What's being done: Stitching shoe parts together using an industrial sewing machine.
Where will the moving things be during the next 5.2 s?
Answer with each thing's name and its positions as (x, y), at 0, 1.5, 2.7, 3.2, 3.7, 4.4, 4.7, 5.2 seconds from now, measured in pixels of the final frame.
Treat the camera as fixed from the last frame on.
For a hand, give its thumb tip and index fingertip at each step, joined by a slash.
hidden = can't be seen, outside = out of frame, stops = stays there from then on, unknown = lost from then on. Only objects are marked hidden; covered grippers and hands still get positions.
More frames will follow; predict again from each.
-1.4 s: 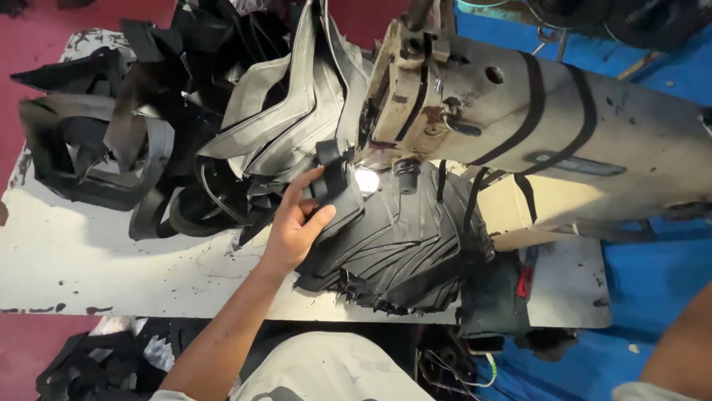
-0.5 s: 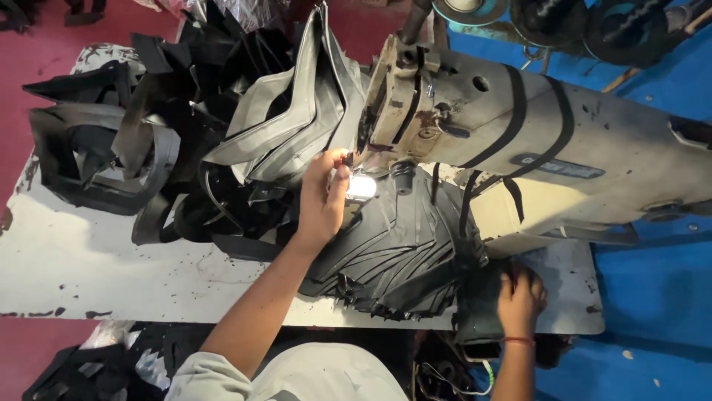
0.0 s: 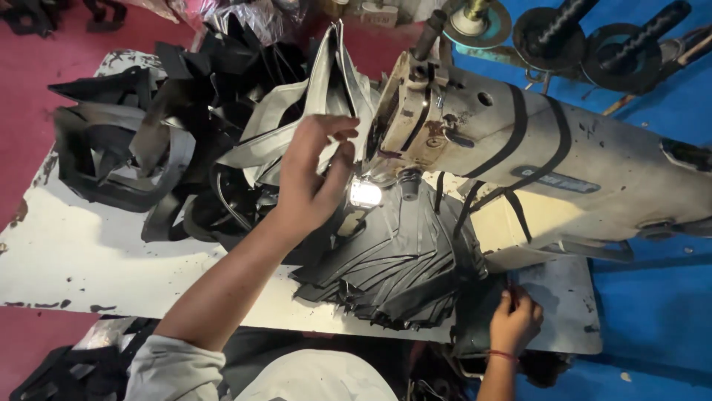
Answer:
red-handled thread snips: (512, 292) (518, 298) hidden hidden hidden (334, 312) (328, 301) (334, 296)
left hand: (349, 150)/(355, 123) (399, 128)/(400, 110) (342, 287)/(340, 288) (341, 294)/(342, 295) (328, 311)/(325, 310) (324, 317)/(324, 311) (325, 316)/(324, 308) (324, 307)/(319, 303)

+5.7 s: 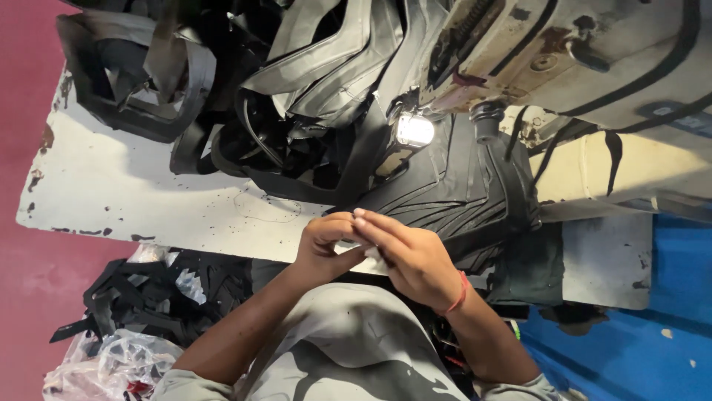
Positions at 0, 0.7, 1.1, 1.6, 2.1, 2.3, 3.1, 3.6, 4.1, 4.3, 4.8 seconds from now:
red-handled thread snips: (376, 256) (412, 236) (421, 306) (417, 243) (473, 221) (465, 221) (409, 249) (427, 193) (414, 177) (414, 173) (418, 172)
left hand: (366, 252)/(364, 245) (355, 218)/(353, 218) (358, 224)/(354, 222) (352, 224)/(348, 225) (410, 244)/(414, 235) (387, 211)/(386, 201) (389, 147)/(388, 145) (406, 87)/(407, 83) (401, 72)/(406, 66) (400, 72)/(407, 67) (405, 77)/(411, 74)
right hand: (387, 254)/(362, 226) (392, 229)/(392, 223) (410, 288)/(409, 274) (390, 228)/(388, 223) (443, 211)/(439, 206) (434, 211)/(431, 204) (406, 224)/(398, 206) (429, 178)/(418, 152) (423, 165)/(411, 133) stops

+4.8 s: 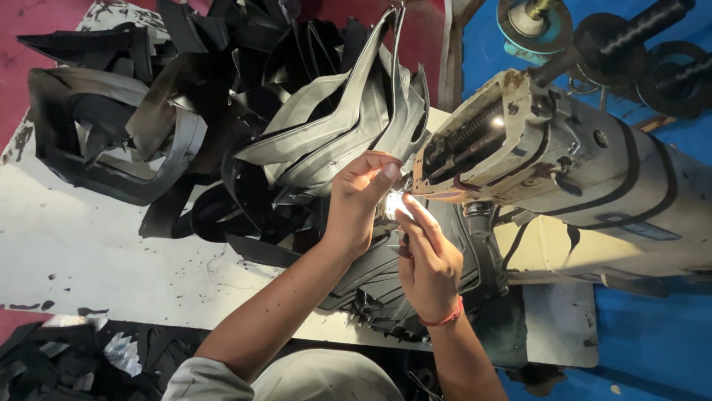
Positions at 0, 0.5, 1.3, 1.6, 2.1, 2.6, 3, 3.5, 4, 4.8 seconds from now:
red-handled thread snips: (405, 247) (401, 247) (400, 246) (398, 245) (399, 248) (398, 251) (409, 282) (444, 233) (433, 216) (419, 284)
left hand: (394, 170)/(398, 167) (395, 172)/(398, 171) (394, 166)/(397, 164) (397, 182)/(397, 179) (398, 192)/(397, 188) (398, 190)/(397, 186) (402, 196)/(402, 188) (402, 194)/(404, 186) (400, 195)/(399, 184) (383, 329)/(390, 327)
right hand: (408, 240)/(399, 212) (409, 244)/(397, 215) (406, 244)/(393, 217) (404, 244)/(392, 218) (404, 246)/(392, 220) (404, 247)/(392, 222) (407, 258)/(405, 248) (416, 215)/(426, 213) (405, 201)/(413, 205) (403, 268)/(396, 254)

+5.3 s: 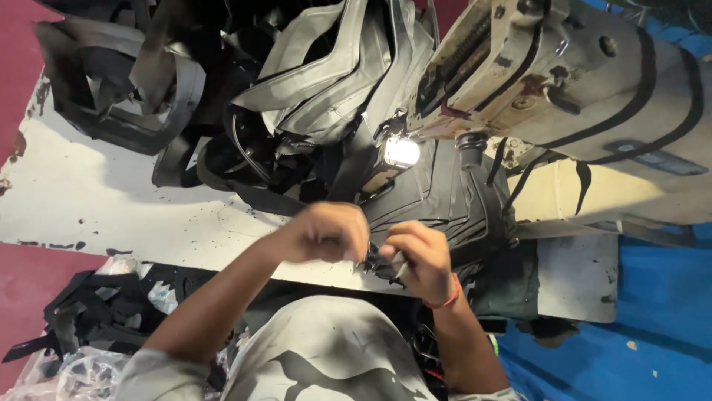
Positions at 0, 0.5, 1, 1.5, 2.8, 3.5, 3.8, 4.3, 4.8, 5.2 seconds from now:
red-handled thread snips: (400, 265) (403, 230) (396, 234) (420, 183) (410, 150) (413, 153) stops
left hand: (357, 260)/(356, 259) (386, 145)/(386, 146) (382, 143)/(382, 144) (378, 142)/(379, 142) (380, 138)/(382, 137) stops
right hand: (381, 250)/(389, 244) (381, 217)/(386, 214) (375, 216)/(380, 212) (404, 163)/(408, 156) (393, 138)/(395, 134) stops

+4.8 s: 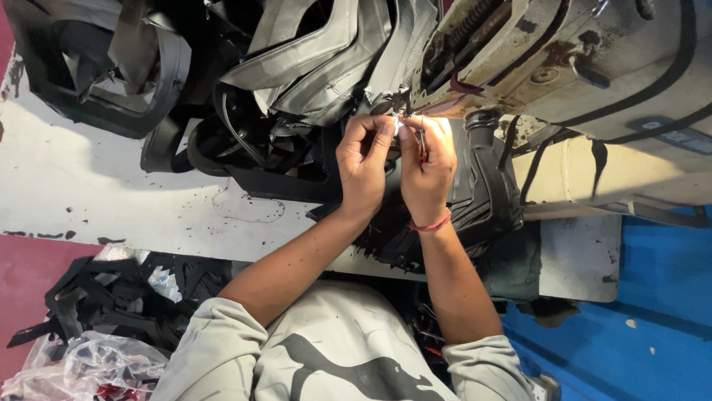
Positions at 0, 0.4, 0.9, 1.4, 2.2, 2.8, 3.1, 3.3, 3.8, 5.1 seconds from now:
red-handled thread snips: (422, 144) (423, 146) (423, 145) (424, 147) (420, 148) (422, 147) (447, 177) hidden hidden (556, 257)
black curved shoe upper strip: (318, 189) (318, 189) (318, 189) (318, 189) (318, 189) (318, 189) (318, 189) (318, 189) (318, 189) (388, 173)
left hand: (388, 127)/(390, 126) (389, 127)/(390, 127) (389, 128)/(390, 128) (384, 126)/(385, 124) (390, 126)/(390, 126) (388, 126)/(388, 122) (387, 128)/(389, 119) (387, 134)/(388, 126) (396, 167)/(396, 156) (385, 137)/(396, 134)
right hand: (402, 129)/(406, 120) (402, 129)/(407, 120) (403, 129)/(404, 125) (407, 129)/(411, 121) (401, 128)/(405, 119) (403, 130)/(406, 126) (459, 155)/(453, 155) (443, 219)/(442, 222) (567, 251)/(576, 253) (414, 197)/(418, 171)

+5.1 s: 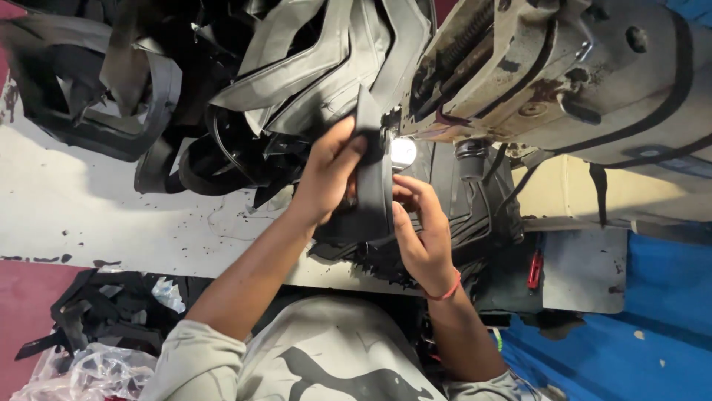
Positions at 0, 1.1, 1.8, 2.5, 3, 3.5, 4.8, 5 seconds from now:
black curved shoe upper strip: (372, 178) (375, 192) (366, 179) (368, 174) (370, 143) (353, 171) (367, 157) (368, 155)
left hand: (363, 144)/(375, 140) (372, 176)/(371, 177) (363, 175)/(368, 154) (354, 202)/(362, 156) (361, 144)/(369, 112) (356, 159)/(363, 148) (357, 194)/(355, 168) (361, 180)/(360, 155)
right hand: (394, 205)/(396, 178) (416, 164)/(422, 158) (386, 187)/(390, 153) (387, 186)/(387, 153) (390, 179)/(391, 146) (378, 209)/(380, 174) (395, 183)/(399, 152) (432, 178)/(452, 158)

